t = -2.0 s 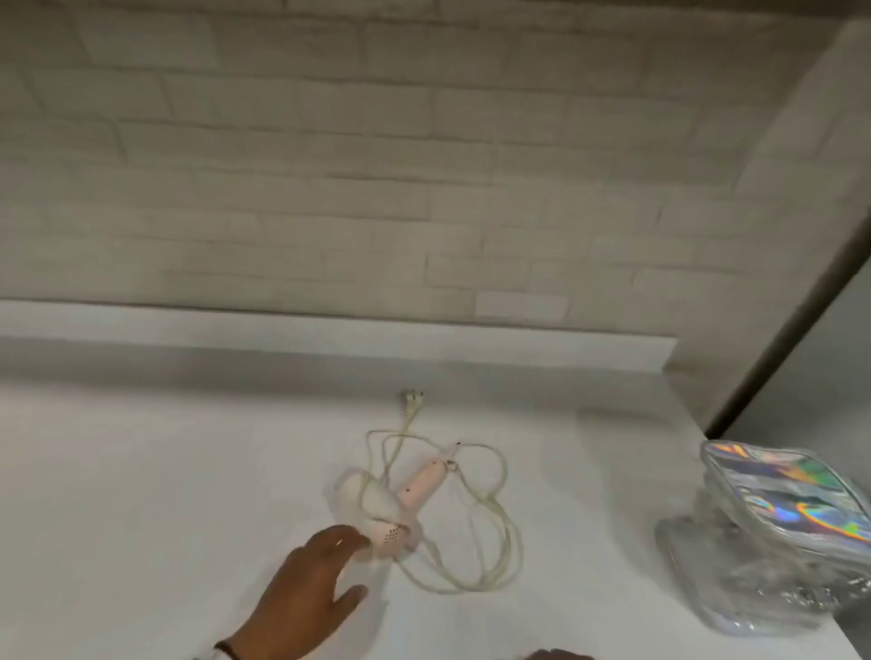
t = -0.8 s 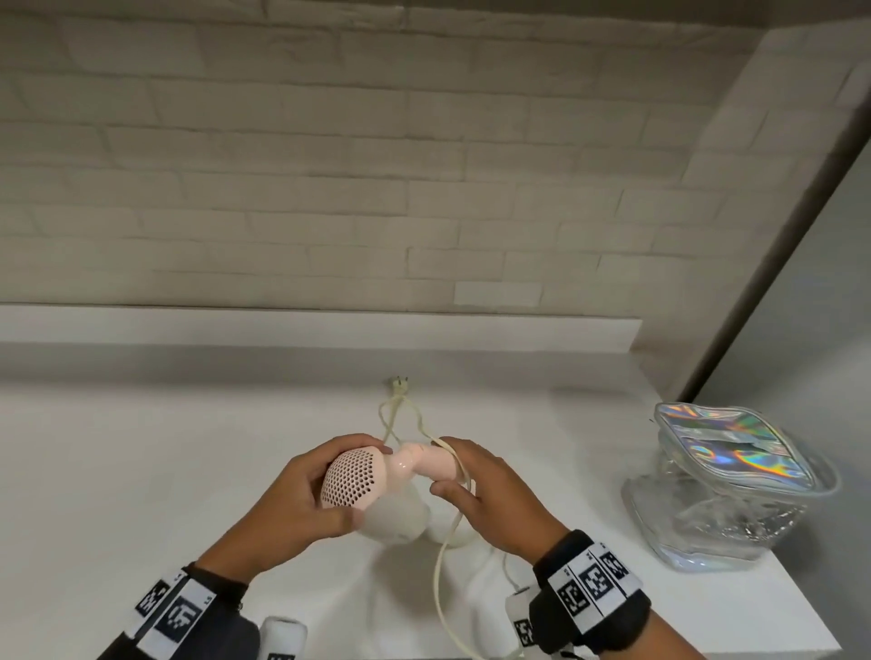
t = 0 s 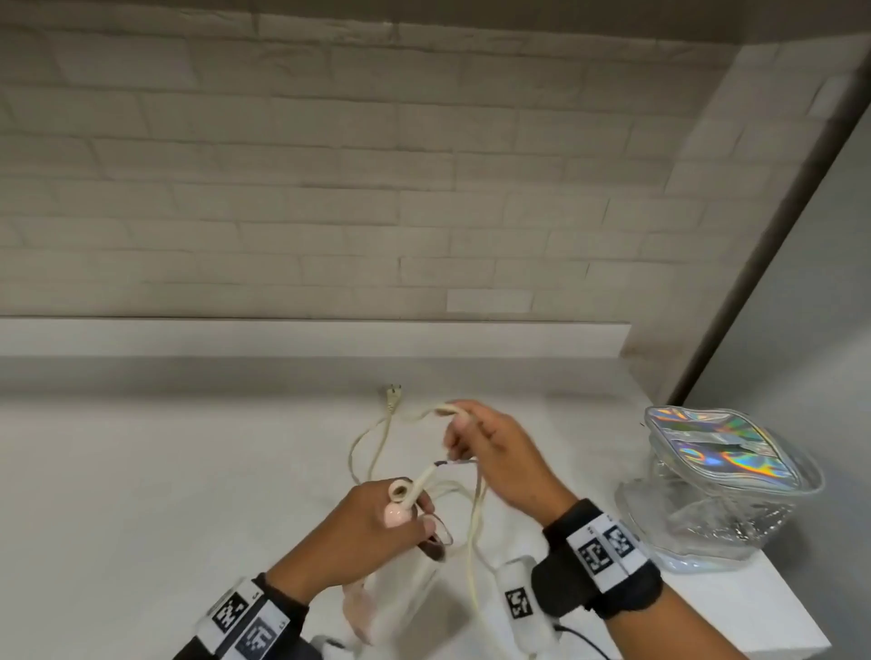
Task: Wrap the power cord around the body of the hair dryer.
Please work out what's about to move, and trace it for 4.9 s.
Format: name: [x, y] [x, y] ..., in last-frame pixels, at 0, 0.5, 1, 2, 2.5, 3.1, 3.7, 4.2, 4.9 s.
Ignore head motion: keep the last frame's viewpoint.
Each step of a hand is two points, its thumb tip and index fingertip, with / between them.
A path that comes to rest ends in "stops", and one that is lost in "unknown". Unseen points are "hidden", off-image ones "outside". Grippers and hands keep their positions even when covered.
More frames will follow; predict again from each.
pink and white hair dryer with cord: [391, 578] [389, 558] [409, 571] [439, 548] [391, 525] [420, 546] [417, 534] [392, 535] [397, 528]
left hand: [434, 516]/[428, 518] [417, 440]/[430, 485] [441, 434]/[460, 463] [457, 400]/[501, 413] [424, 396]/[454, 418] [448, 403]/[487, 413] [431, 403]/[452, 438] [455, 410]/[478, 425] [404, 377]/[428, 375]
right hand: [458, 415]/[435, 413] [427, 475]/[409, 436] [444, 456]/[425, 441] [468, 415]/[443, 416] [441, 499]/[451, 510] [474, 365]/[464, 366] [438, 503]/[432, 501] [477, 419]/[471, 423] [418, 478]/[416, 479]

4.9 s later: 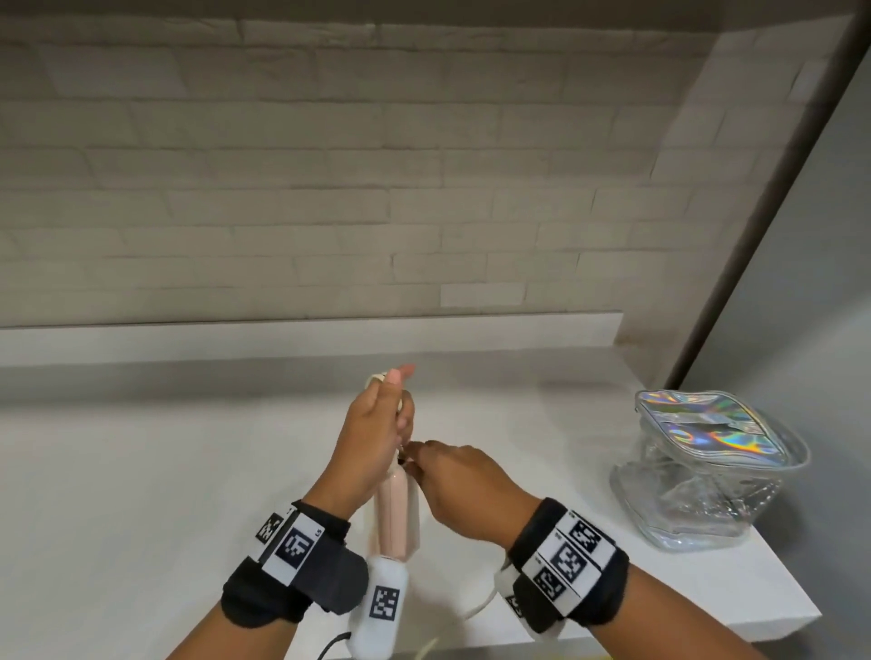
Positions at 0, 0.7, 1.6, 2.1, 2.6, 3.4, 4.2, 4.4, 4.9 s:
pink and white hair dryer with cord: [395, 514] [425, 525] [407, 514] [422, 519] [408, 516] [384, 499] [406, 502] [410, 509] [414, 519]
left hand: [395, 368]/[418, 366] [426, 376]/[460, 416] [416, 375]/[422, 409] [427, 370]/[436, 405] [419, 376]/[436, 375] [391, 381]/[402, 406] [395, 378]/[413, 395] [412, 387]/[425, 404] [409, 386]/[421, 411]
right hand: [413, 465]/[411, 467] [441, 368]/[429, 377] [462, 399]/[433, 396] [454, 396]/[429, 413] [442, 416]/[430, 390] [454, 421]/[434, 439] [419, 431]/[408, 439] [413, 435]/[410, 452] [415, 418]/[406, 462]

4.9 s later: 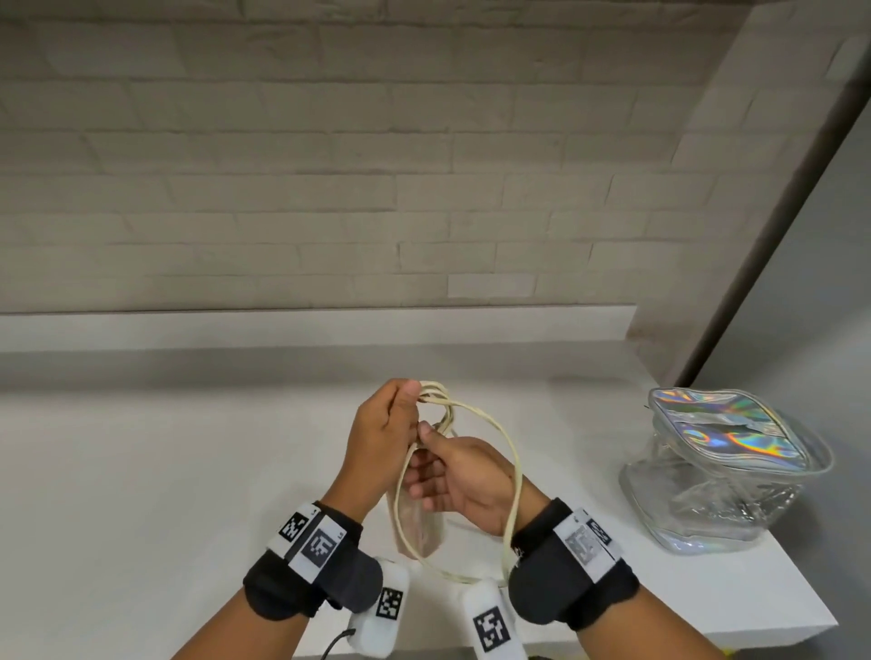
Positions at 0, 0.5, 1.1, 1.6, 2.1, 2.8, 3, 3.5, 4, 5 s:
pink and white hair dryer with cord: [415, 521] [387, 505] [385, 506] [387, 510] [379, 519] [369, 508] [390, 511] [386, 524] [422, 523] [423, 519]
left hand: [412, 382]/[424, 409] [384, 371]/[402, 396] [374, 375]/[392, 397] [408, 396]/[416, 415] [406, 392]/[412, 406] [368, 379]/[388, 399] [386, 372]/[405, 393] [435, 398]/[450, 412] [428, 382]/[439, 400] [421, 381]/[437, 400]
right hand: [418, 416]/[408, 462] [412, 603]/[428, 615] [452, 508]/[429, 508] [482, 562]/[470, 556] [405, 446]/[400, 447] [510, 409]/[493, 419] [490, 418]/[479, 400] [458, 356]/[452, 360] [442, 409]/[421, 426] [449, 424]/[441, 449]

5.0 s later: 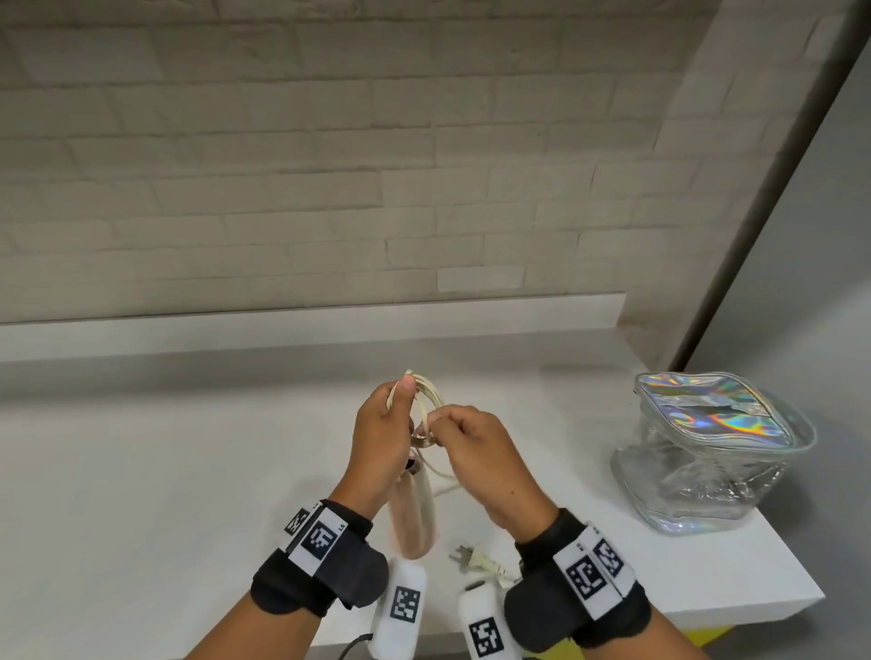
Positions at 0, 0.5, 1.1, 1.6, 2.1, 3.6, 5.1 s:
pink and white hair dryer with cord: [411, 508] [386, 490] [414, 501] [412, 503] [371, 495] [361, 470] [388, 515]
left hand: [407, 372]/[423, 391] [356, 365]/[372, 380] [392, 370]/[408, 371] [389, 375]/[403, 373] [351, 367]/[369, 374] [388, 381]/[399, 380] [404, 383]/[417, 384]
right hand: [435, 413]/[428, 439] [447, 431]/[438, 440] [412, 435]/[420, 471] [412, 412]/[401, 462] [412, 574]/[429, 613] [425, 429]/[420, 457] [436, 383]/[435, 387]

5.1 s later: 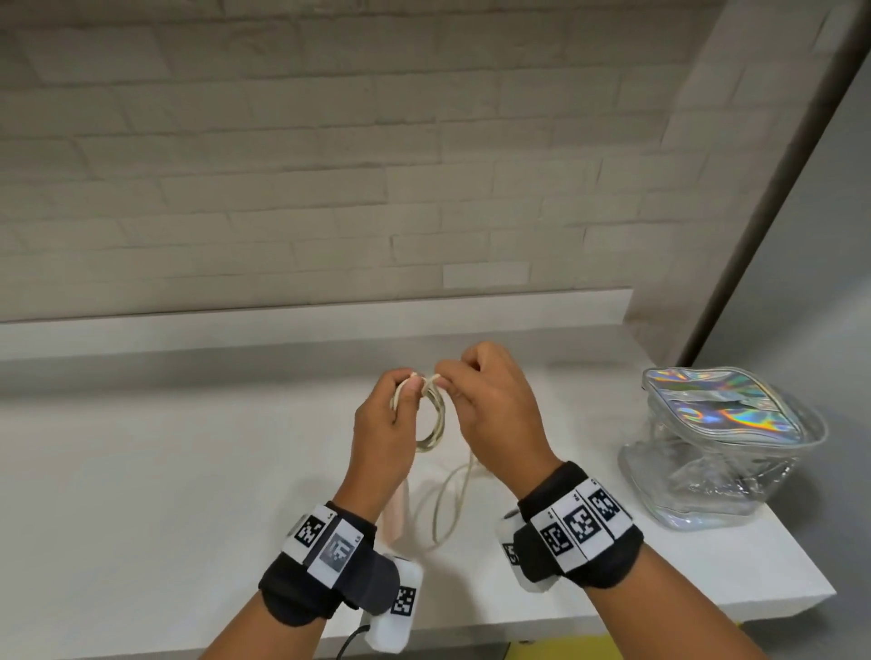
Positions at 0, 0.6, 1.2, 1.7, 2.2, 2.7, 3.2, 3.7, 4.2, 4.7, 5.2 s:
pink and white hair dryer with cord: [396, 509] [418, 502] [428, 521] [426, 516] [424, 505] [410, 525] [394, 522] [403, 526] [412, 519] [352, 464] [402, 513]
left hand: [411, 378]/[424, 380] [424, 376]/[442, 384] [436, 384]/[446, 373] [429, 384]/[445, 400] [422, 378]/[437, 393] [444, 399]/[451, 413] [406, 399]/[411, 411] [407, 378]/[414, 387] [393, 366]/[406, 379] [377, 377]/[384, 388] [381, 378]/[391, 389]
right hand: [443, 378]/[442, 382] [440, 372]/[428, 373] [445, 418]/[443, 426] [446, 425]/[444, 432] [452, 406]/[450, 428] [481, 407]/[481, 438] [475, 444]/[469, 431] [408, 490]/[413, 485] [410, 461]/[396, 491] [448, 509]/[442, 557] [399, 465]/[403, 493]

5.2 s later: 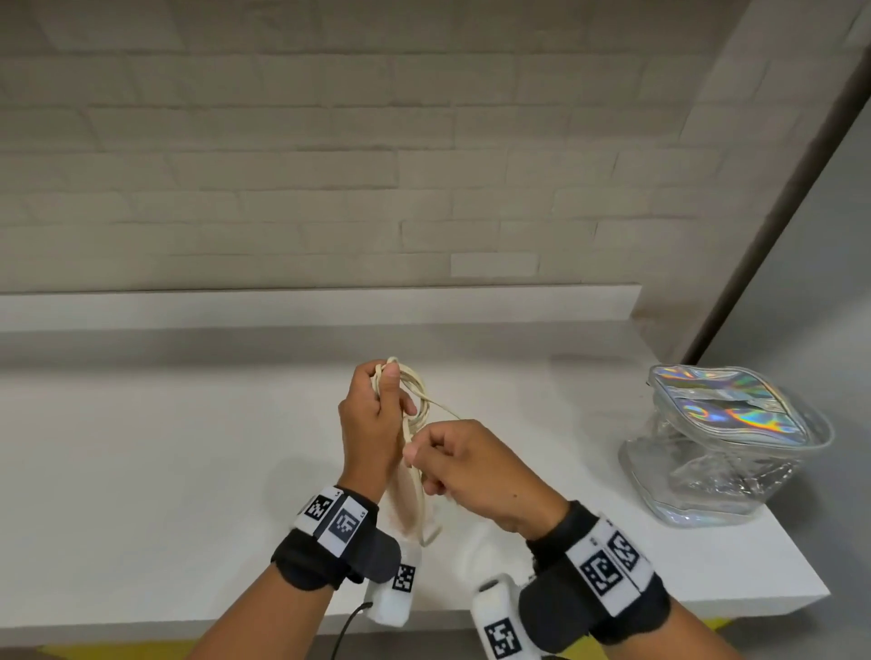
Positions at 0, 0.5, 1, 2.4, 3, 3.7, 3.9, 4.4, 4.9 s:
pink and white hair dryer with cord: [406, 497] [409, 488] [390, 492] [428, 508] [406, 516] [415, 512] [414, 514] [428, 518] [435, 518]
left hand: [389, 362]/[398, 374] [412, 358]/[420, 365] [411, 359]/[427, 365] [436, 383]/[447, 387] [474, 405]/[461, 403] [441, 383]/[441, 394] [443, 384]/[446, 413] [433, 381]/[433, 424] [443, 389]/[435, 418]
right hand: [406, 449]/[408, 477] [419, 433]/[415, 456] [486, 427]/[468, 451] [500, 410]/[487, 411] [465, 367]/[458, 376] [453, 418]/[431, 426] [453, 447]/[441, 435] [453, 420]/[455, 426] [461, 421]/[451, 429]

